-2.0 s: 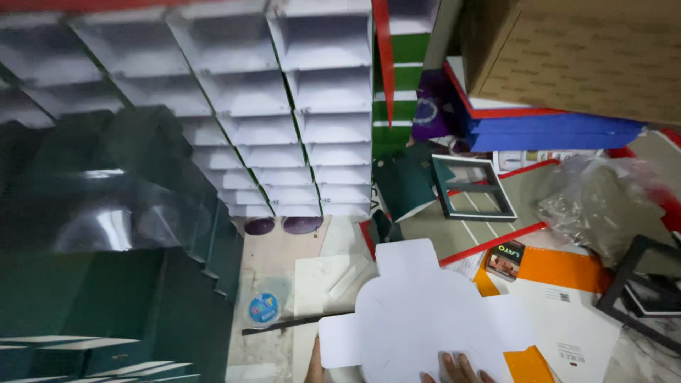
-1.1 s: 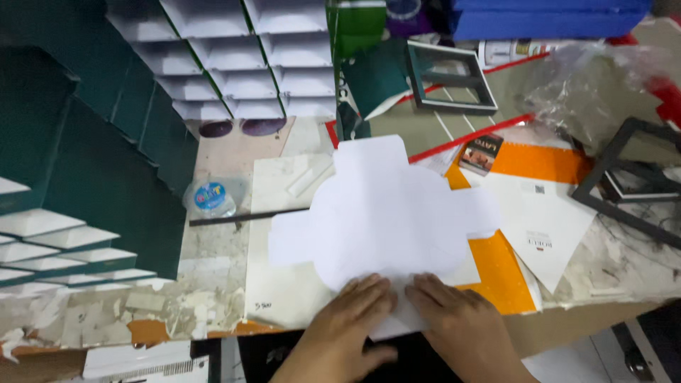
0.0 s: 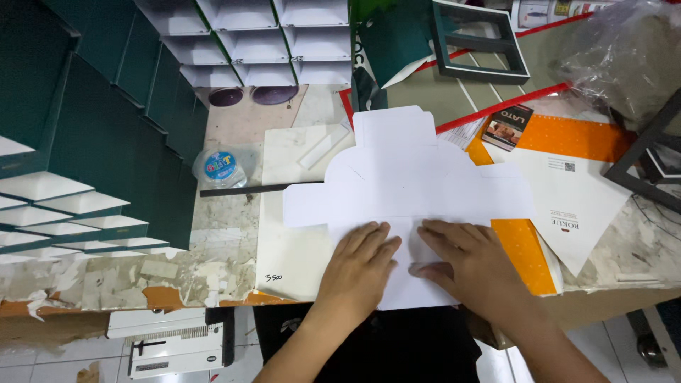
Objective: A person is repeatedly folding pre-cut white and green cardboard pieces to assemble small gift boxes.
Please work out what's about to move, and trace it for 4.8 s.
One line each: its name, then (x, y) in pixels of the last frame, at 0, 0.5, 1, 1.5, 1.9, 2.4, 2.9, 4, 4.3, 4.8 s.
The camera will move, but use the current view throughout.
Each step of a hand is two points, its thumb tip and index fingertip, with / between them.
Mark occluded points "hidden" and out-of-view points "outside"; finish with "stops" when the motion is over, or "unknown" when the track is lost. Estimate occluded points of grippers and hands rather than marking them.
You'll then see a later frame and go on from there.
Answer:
white and green cardboard box blank: (404, 200) (403, 211) (406, 205) (403, 202) (405, 202) (401, 204) (401, 203) (412, 223) (408, 224) (408, 210)
left hand: (394, 262)/(396, 240) (388, 247)/(399, 235) (384, 222)/(390, 188) (388, 222)/(383, 186) (423, 236)/(414, 199) (382, 243)/(365, 200) (368, 240)/(364, 201) (389, 353)/(426, 305) (402, 346)/(412, 310) (379, 296)/(396, 285)
right hand: (416, 272)/(421, 232) (427, 258)/(426, 242) (422, 223)/(418, 184) (381, 259)/(400, 202) (406, 260)/(428, 198) (381, 251)/(410, 195) (409, 242)/(427, 197) (446, 273)/(448, 228) (508, 233)/(492, 203) (440, 310)/(422, 279)

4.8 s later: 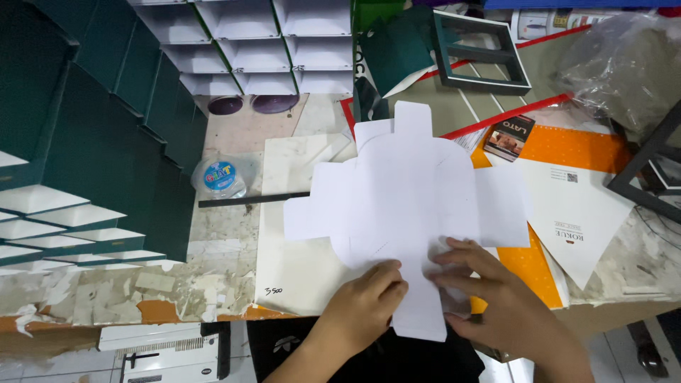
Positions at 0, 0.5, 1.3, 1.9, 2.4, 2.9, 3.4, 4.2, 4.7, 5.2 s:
white and green cardboard box blank: (413, 207) (414, 208) (411, 207) (411, 206) (409, 201) (412, 196) (413, 194) (414, 198) (416, 195) (393, 212)
left hand: (383, 297)/(400, 286) (390, 301)/(400, 287) (409, 280)/(386, 235) (407, 288)/(413, 253) (394, 253)/(414, 230) (399, 226)/(401, 194) (404, 226)/(402, 188) (413, 232)/(421, 205) (412, 239)/(425, 195) (341, 256)/(355, 241)
right hand: (446, 311)/(428, 279) (450, 301)/(437, 288) (434, 283)/(440, 261) (423, 285)/(425, 251) (442, 259)/(426, 228) (432, 234)/(420, 204) (381, 271)/(404, 209) (402, 269)/(424, 207) (418, 239)/(423, 206) (510, 194)/(494, 212)

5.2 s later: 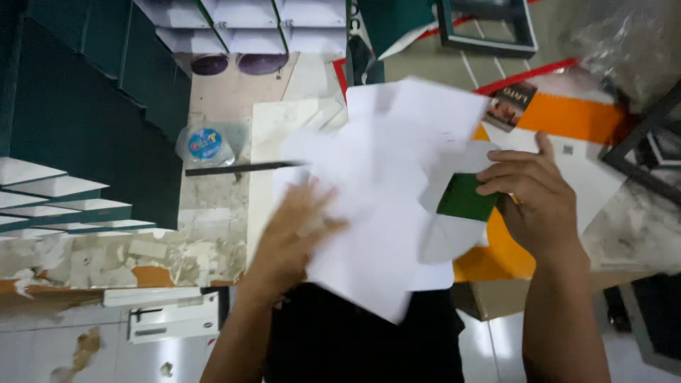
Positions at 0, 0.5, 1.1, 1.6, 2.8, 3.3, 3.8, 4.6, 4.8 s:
white and green cardboard box blank: (383, 191) (395, 175) (400, 179) (395, 177) (394, 172) (393, 163) (394, 161) (391, 166) (389, 155)
left hand: (329, 235)/(343, 221) (363, 226)/(380, 218) (352, 246)/(369, 236) (369, 219)/(345, 179) (383, 202)/(389, 198) (375, 175)/(384, 146) (388, 177)/(381, 142) (380, 180)/(391, 141) (252, 188)/(256, 132)
right hand: (502, 177)/(484, 195) (445, 248)/(426, 229) (454, 274)/(434, 229) (429, 213)/(460, 176) (426, 200)/(424, 199) (419, 179)/(418, 152) (371, 201)/(388, 153) (396, 182)/(408, 148) (430, 175)/(424, 166)

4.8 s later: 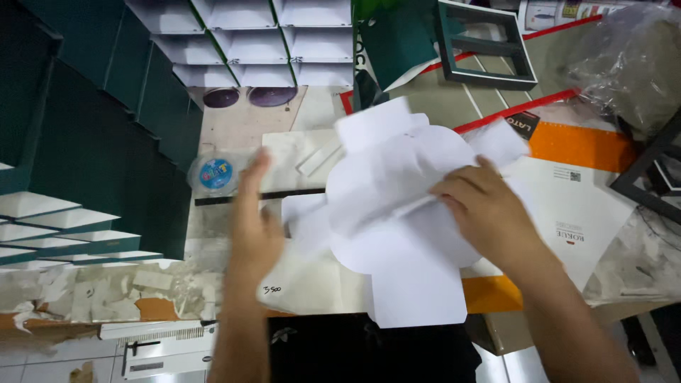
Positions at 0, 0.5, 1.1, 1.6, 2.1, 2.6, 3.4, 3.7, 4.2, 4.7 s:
white and green cardboard box blank: (399, 179) (406, 205) (403, 200) (406, 202) (406, 199) (406, 200) (410, 196) (409, 193) (408, 194) (420, 200)
left hand: (264, 213)/(269, 159) (391, 282)/(397, 281) (380, 283)/(392, 280) (403, 276)/(395, 272) (398, 258)/(408, 246) (407, 252)/(409, 253) (410, 226)/(403, 194) (408, 225)/(402, 191) (405, 226)/(418, 198) (425, 244)/(432, 232)
right hand: (441, 198)/(435, 189) (464, 265)/(441, 243) (440, 302)/(415, 273) (436, 282)/(420, 280) (418, 282)/(421, 243) (431, 265)/(425, 235) (432, 222)/(428, 187) (397, 248)/(408, 199) (394, 270)/(422, 217) (525, 270)/(522, 217)

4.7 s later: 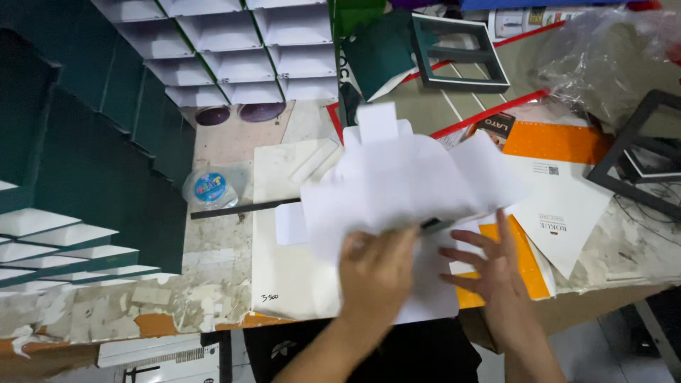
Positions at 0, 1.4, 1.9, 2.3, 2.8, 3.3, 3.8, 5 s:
white and green cardboard box blank: (402, 197) (405, 245) (407, 258) (407, 262) (409, 260) (410, 262) (406, 265) (406, 269)
left hand: (410, 238)/(416, 226) (357, 264)/(354, 199) (364, 254)/(366, 221) (367, 253)/(368, 219) (365, 252)/(367, 217) (374, 233)/(373, 205) (367, 228)/(378, 220) (375, 223)/(380, 235)
right hand: (504, 257)/(501, 209) (458, 251)/(463, 205) (441, 238)/(438, 206) (429, 230)/(445, 209) (461, 211)/(444, 218) (445, 239)/(430, 205) (429, 231)/(422, 215) (446, 226)/(447, 231)

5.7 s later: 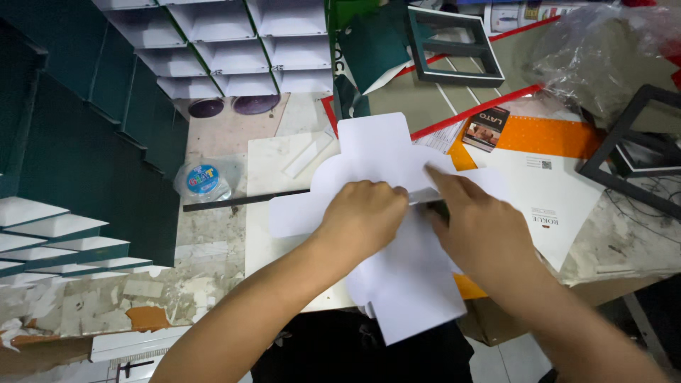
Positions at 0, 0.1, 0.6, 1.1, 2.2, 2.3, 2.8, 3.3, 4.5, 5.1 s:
white and green cardboard box blank: (402, 250) (402, 249) (405, 252) (405, 255) (400, 243) (393, 246) (395, 235) (396, 236) (417, 256) (397, 213)
left hand: (379, 207)/(386, 212) (373, 203)/(379, 209) (369, 215)/(377, 191) (373, 214)/(381, 194) (345, 221)/(348, 213) (340, 226)/(353, 218) (370, 191)/(362, 197) (370, 199)/(371, 176) (383, 227)/(399, 154) (360, 209)/(345, 217)
right hand: (437, 220)/(437, 175) (428, 235)/(440, 167) (414, 227)/(422, 174) (427, 215)/(430, 156) (434, 206)/(424, 181) (415, 214)/(411, 183) (450, 213)/(427, 180) (449, 213)/(425, 186) (415, 217)/(397, 219) (439, 222)/(461, 186)

